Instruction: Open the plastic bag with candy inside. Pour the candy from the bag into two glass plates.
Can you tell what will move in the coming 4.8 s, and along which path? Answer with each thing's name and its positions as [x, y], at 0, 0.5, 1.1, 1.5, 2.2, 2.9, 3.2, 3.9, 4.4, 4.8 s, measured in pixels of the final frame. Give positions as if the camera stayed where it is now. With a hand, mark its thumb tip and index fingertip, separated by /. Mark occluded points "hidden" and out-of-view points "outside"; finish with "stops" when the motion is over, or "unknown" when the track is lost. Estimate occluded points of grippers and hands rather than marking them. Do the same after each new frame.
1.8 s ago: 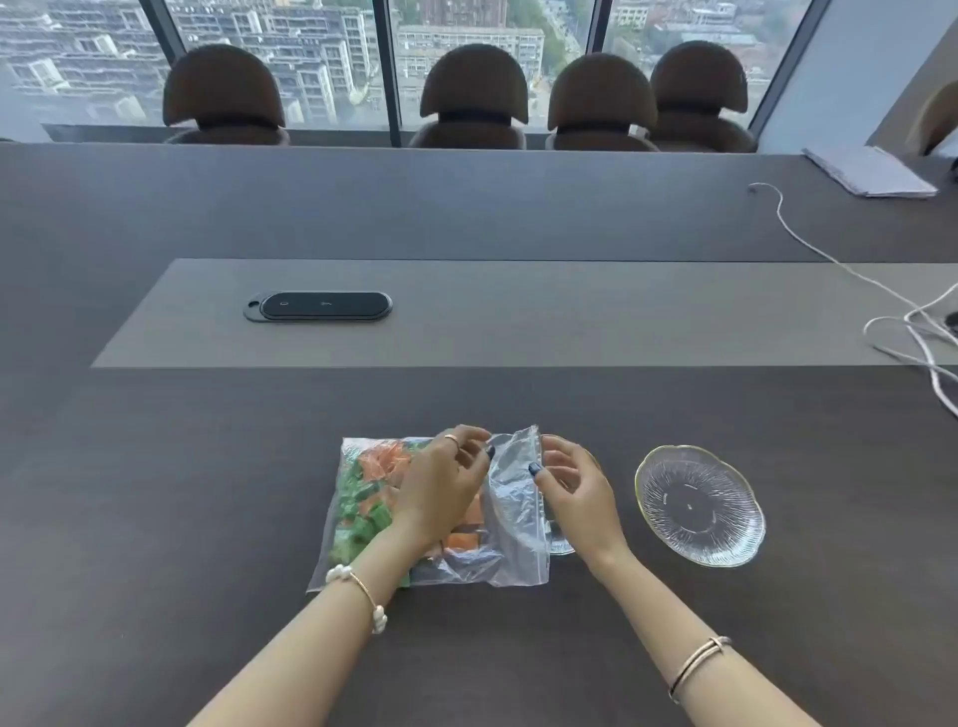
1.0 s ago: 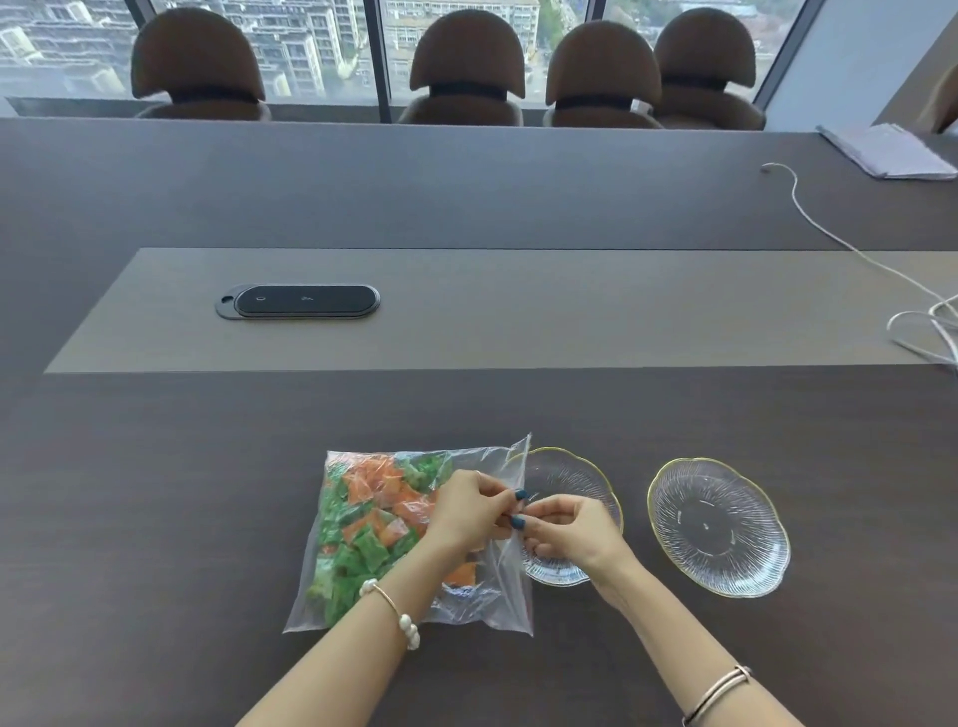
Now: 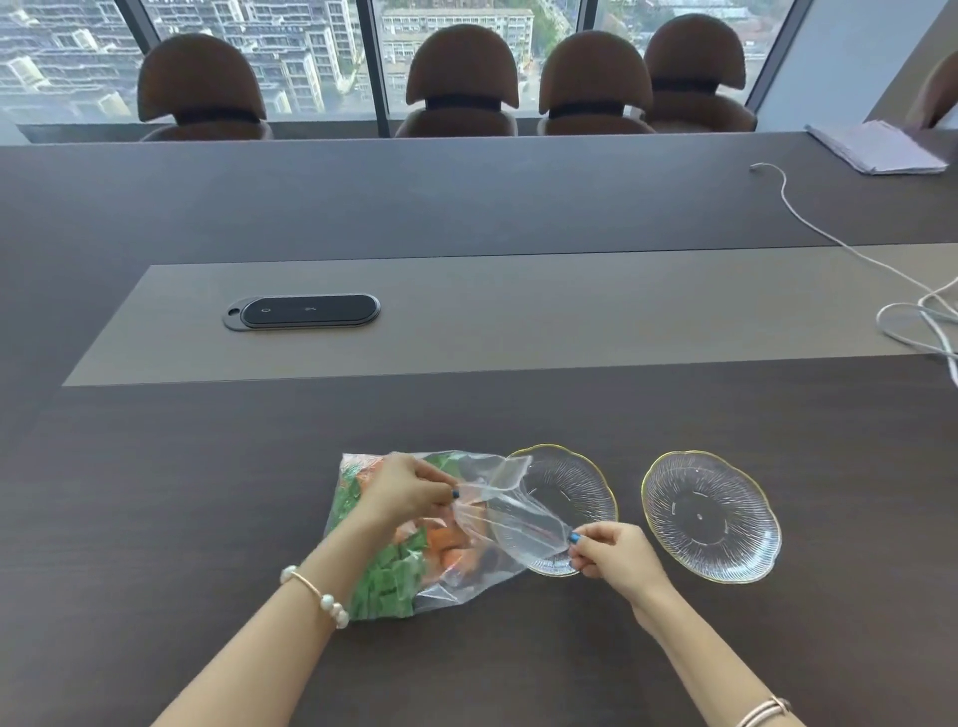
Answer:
clear plastic candy bag: [434, 532] [436, 531] [426, 532] [432, 526] [475, 497] [483, 484] [469, 475] [443, 469] [428, 473] [467, 456]
left hand: [450, 496]/[461, 491] [466, 451]/[460, 467] [337, 514]/[314, 509] [339, 510]/[344, 522] [389, 416]/[399, 433] [387, 393]/[395, 411] [365, 396]/[372, 414] [336, 385]/[348, 402] [301, 427]/[315, 444] [340, 408]/[357, 421]
right hand: [574, 544]/[567, 543] [552, 501]/[548, 515] [488, 473]/[512, 497] [521, 458]/[526, 483] [584, 459]/[572, 461] [583, 436]/[571, 439] [576, 438]/[566, 439] [560, 408]/[546, 414] [529, 377]/[514, 389] [597, 358]/[580, 365]

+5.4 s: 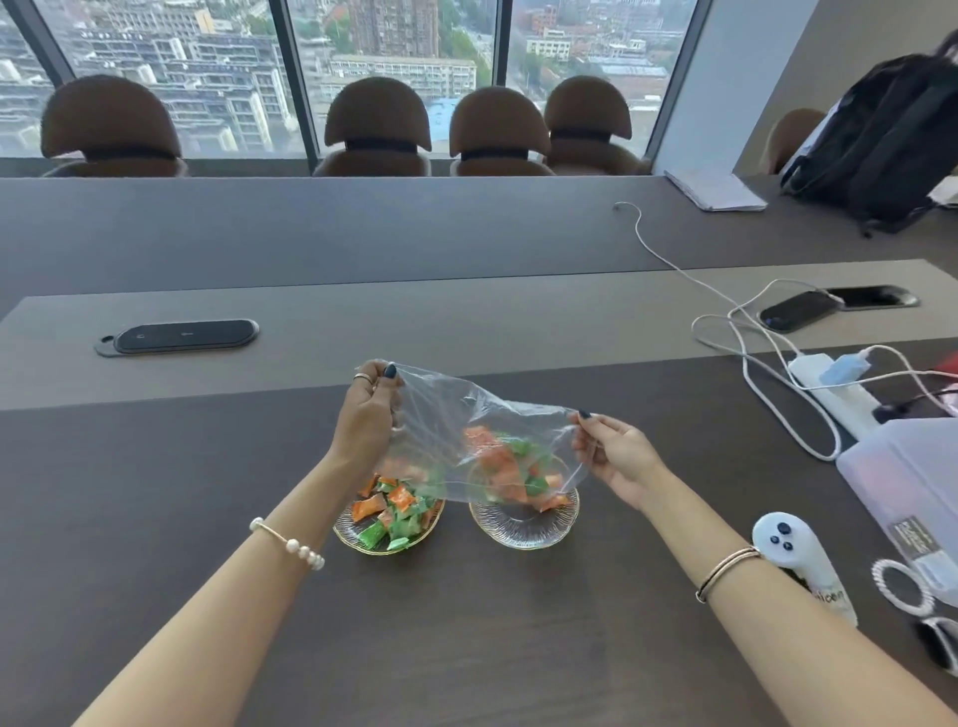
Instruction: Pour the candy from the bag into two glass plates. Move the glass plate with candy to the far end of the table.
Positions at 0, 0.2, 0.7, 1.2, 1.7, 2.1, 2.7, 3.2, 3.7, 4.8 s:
clear plastic candy bag: [476, 442] [471, 446] [449, 410] [458, 402] [322, 414] [226, 481] [224, 510] [165, 517] stops
gold-rimmed glass plate: [389, 507] [389, 507] [389, 507] [389, 507] [389, 507] [389, 507] [389, 507] [387, 498] [394, 493] [368, 319]
gold-rimmed glass plate: [524, 502] [524, 502] [524, 502] [524, 502] [524, 502] [524, 502] [524, 502] [530, 496] [524, 497] [463, 325]
left hand: [389, 369]/[399, 383] [396, 373]/[406, 384] [403, 321]/[419, 337] [387, 319]/[401, 336] [121, 412]/[144, 394] outside [152, 469]/[152, 451] [337, 515]/[329, 500] [343, 519]/[353, 507] [333, 338]/[346, 335]
right hand: [577, 419]/[568, 421] [577, 433]/[568, 433] [560, 433]/[554, 437] [580, 413]/[581, 414] [388, 392]/[397, 383] [252, 445]/[261, 441] [329, 457]/[336, 439] [571, 494]/[576, 473] [569, 506]/[565, 497] [492, 331]/[488, 329]

